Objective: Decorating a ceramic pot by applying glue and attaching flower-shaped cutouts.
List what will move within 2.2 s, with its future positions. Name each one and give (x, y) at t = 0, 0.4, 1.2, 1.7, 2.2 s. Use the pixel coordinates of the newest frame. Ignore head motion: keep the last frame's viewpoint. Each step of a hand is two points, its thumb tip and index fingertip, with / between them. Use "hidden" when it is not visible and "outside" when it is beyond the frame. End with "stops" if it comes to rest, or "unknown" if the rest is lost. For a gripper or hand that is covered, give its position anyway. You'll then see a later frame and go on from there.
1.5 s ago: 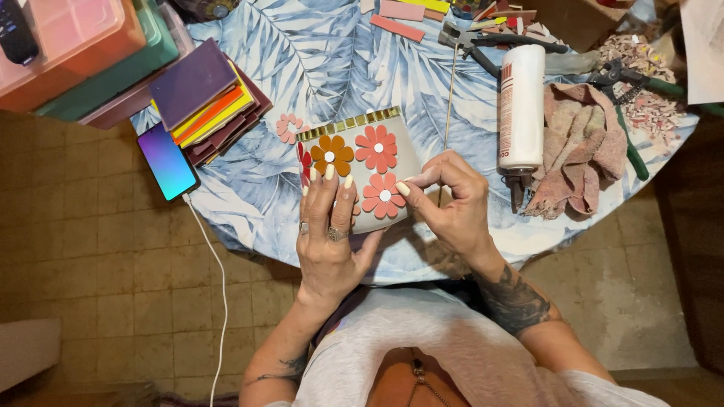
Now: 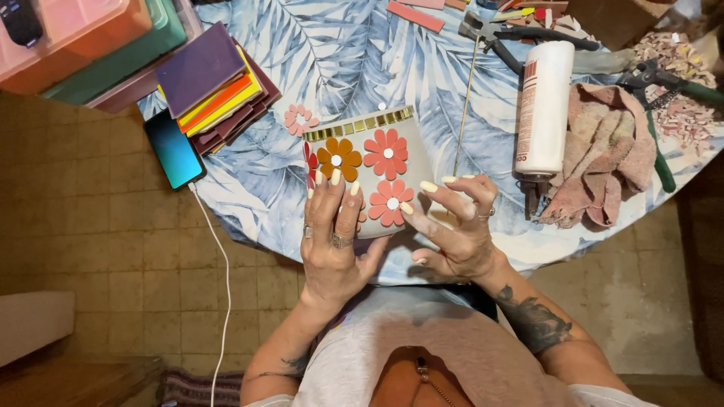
right hand: (413, 261)/(401, 213) (407, 240)/(404, 231) (407, 235)/(401, 226) (417, 232)/(410, 222) (417, 221)/(409, 219)

